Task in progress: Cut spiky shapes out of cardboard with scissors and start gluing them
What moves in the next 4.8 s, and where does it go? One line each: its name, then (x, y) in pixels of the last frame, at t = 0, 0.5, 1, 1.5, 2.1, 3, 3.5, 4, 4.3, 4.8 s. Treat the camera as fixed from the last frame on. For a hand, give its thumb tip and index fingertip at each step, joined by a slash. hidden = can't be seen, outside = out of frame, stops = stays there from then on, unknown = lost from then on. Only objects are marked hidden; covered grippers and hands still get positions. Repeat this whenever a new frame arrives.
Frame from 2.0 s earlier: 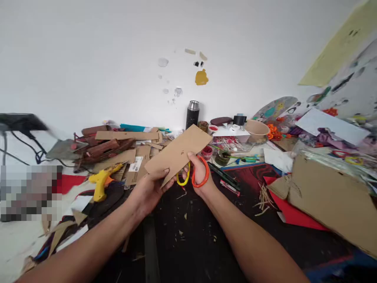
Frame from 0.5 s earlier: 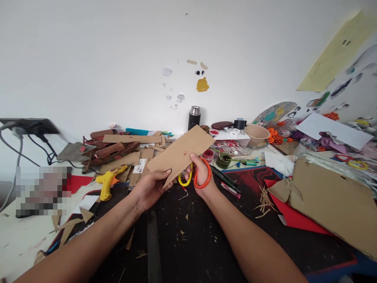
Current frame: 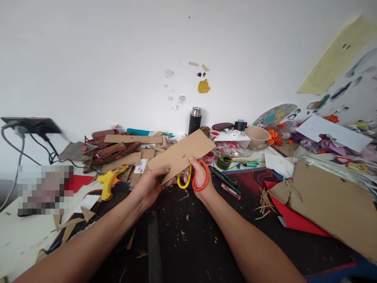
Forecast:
notched cardboard piece with barcode label: (181, 155) (181, 153) (186, 151) (185, 152) (181, 154) (180, 153) (179, 154) (179, 152) (179, 151) (168, 161)
left hand: (168, 172)/(167, 164) (166, 170)/(164, 165) (167, 164)/(164, 163) (171, 166)/(172, 162) (170, 171)/(173, 167) (170, 174)/(174, 168) (172, 173)/(175, 167) (175, 174)/(174, 169) (178, 174)/(174, 169) unknown
right hand: (189, 155)/(190, 167) (186, 157)/(188, 170) (193, 153)/(195, 165) (193, 153)/(195, 164) (191, 154)/(191, 163) (192, 152)/(192, 162) (192, 152)/(192, 164) (193, 151)/(191, 167) (192, 152)/(191, 170) (182, 159)/(183, 175)

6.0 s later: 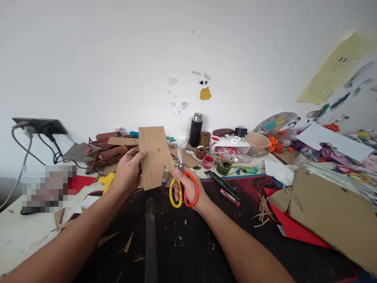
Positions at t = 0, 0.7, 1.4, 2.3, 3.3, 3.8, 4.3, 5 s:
notched cardboard piece with barcode label: (155, 156) (152, 159) (159, 158) (168, 149) (120, 140) (129, 143) (138, 146) (141, 150)
scissors with orange and yellow handles: (183, 176) (181, 179) (186, 176) (187, 175) (171, 186) (164, 194) stops
left hand: (151, 152)/(149, 150) (155, 154)/(161, 157) (157, 153)/(157, 154) (170, 171)/(161, 177) (115, 138)/(109, 140) unknown
right hand: (175, 168)/(177, 178) (172, 173)/(175, 185) (182, 161)/(178, 180) (176, 166)/(181, 174) (161, 182)/(162, 189) (156, 197)/(154, 201) (152, 194)/(156, 200) (152, 194)/(162, 200)

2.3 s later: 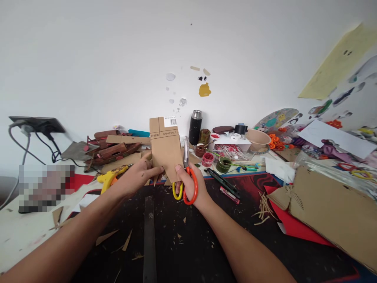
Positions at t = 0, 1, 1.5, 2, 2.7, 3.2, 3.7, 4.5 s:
notched cardboard piece with barcode label: (166, 147) (117, 138) (127, 141) (136, 144) (139, 148) (141, 151) (139, 149) (135, 148)
scissors with orange and yellow handles: (186, 173) (169, 184) (163, 192) (165, 191) (165, 192) (165, 192) (164, 191) (160, 195)
left hand: (169, 169)/(159, 175) (112, 136)/(106, 138) unknown
right hand: (174, 164)/(179, 172) (159, 181)/(161, 187) (154, 195)/(153, 199) (151, 192)/(155, 198) (150, 192)/(161, 199) (150, 192)/(161, 199) (148, 193)/(162, 200) (146, 200)/(156, 204)

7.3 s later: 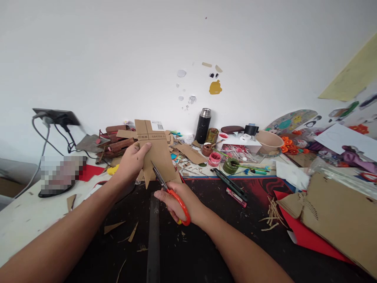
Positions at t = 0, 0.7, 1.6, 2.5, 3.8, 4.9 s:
notched cardboard piece with barcode label: (155, 150) (152, 149) (130, 136) (136, 138) (150, 147) (148, 148)
left hand: (154, 142)/(156, 142) (151, 142)/(153, 144) (121, 133)/(122, 132) (130, 134)/(134, 131) (146, 142)/(150, 143) (144, 144)/(148, 145)
right hand: (152, 192)/(164, 200) (151, 193)/(162, 198) (151, 197)/(162, 200) (155, 195)/(156, 198) (152, 190)/(163, 197) (153, 190)/(164, 199)

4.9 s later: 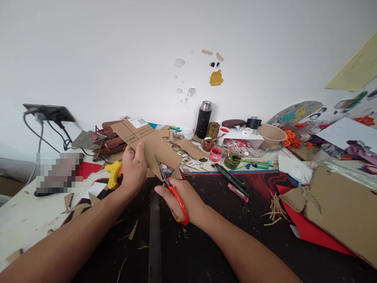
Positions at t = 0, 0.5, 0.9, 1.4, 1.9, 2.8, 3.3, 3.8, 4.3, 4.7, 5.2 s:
notched cardboard piece with barcode label: (147, 144) (139, 138) (133, 133) (125, 131) (134, 136) (155, 148) (154, 146) (154, 147) (153, 147) (153, 146) (151, 145)
scissors with orange and yellow handles: (170, 188) (168, 185) (162, 195) (163, 195) (167, 190) (168, 188) stops
right hand: (153, 188)/(165, 196) (154, 188)/(165, 194) (145, 203)/(158, 205) (146, 206)/(153, 203) (155, 191)/(156, 197) (157, 185)/(158, 198) (156, 184)/(158, 198) (157, 184)/(160, 198) (155, 184)/(161, 198) (150, 189)/(165, 200) (150, 190)/(162, 197)

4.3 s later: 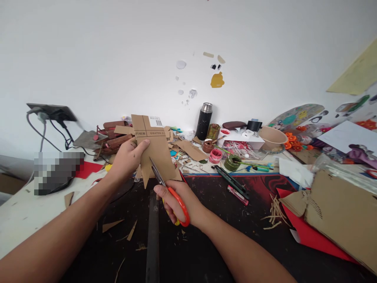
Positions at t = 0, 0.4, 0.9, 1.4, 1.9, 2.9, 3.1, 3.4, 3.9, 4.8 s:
notched cardboard piece with barcode label: (153, 148) (153, 147) (151, 146) (124, 129) (162, 160) (194, 147) stops
scissors with orange and yellow handles: (167, 189) (167, 190) (167, 188) (164, 193) (188, 172) (201, 169) (198, 171) (192, 178) (190, 180) (196, 173)
left hand: (152, 138)/(155, 140) (151, 139)/(153, 141) (147, 135)/(150, 137) (115, 123)/(116, 122) (163, 146)/(164, 150) (176, 161)/(170, 170) (175, 159)/(169, 169) (172, 156)/(164, 164) (168, 156)/(164, 162) (155, 154)/(152, 158)
right hand: (154, 185)/(160, 199) (149, 190)/(164, 201) (149, 191)/(161, 198) (149, 198)/(158, 199) (180, 161)/(181, 172) (194, 152)/(196, 162) (190, 155)/(193, 164) (179, 163)/(185, 174) (176, 164)/(182, 178) (187, 156)/(192, 167)

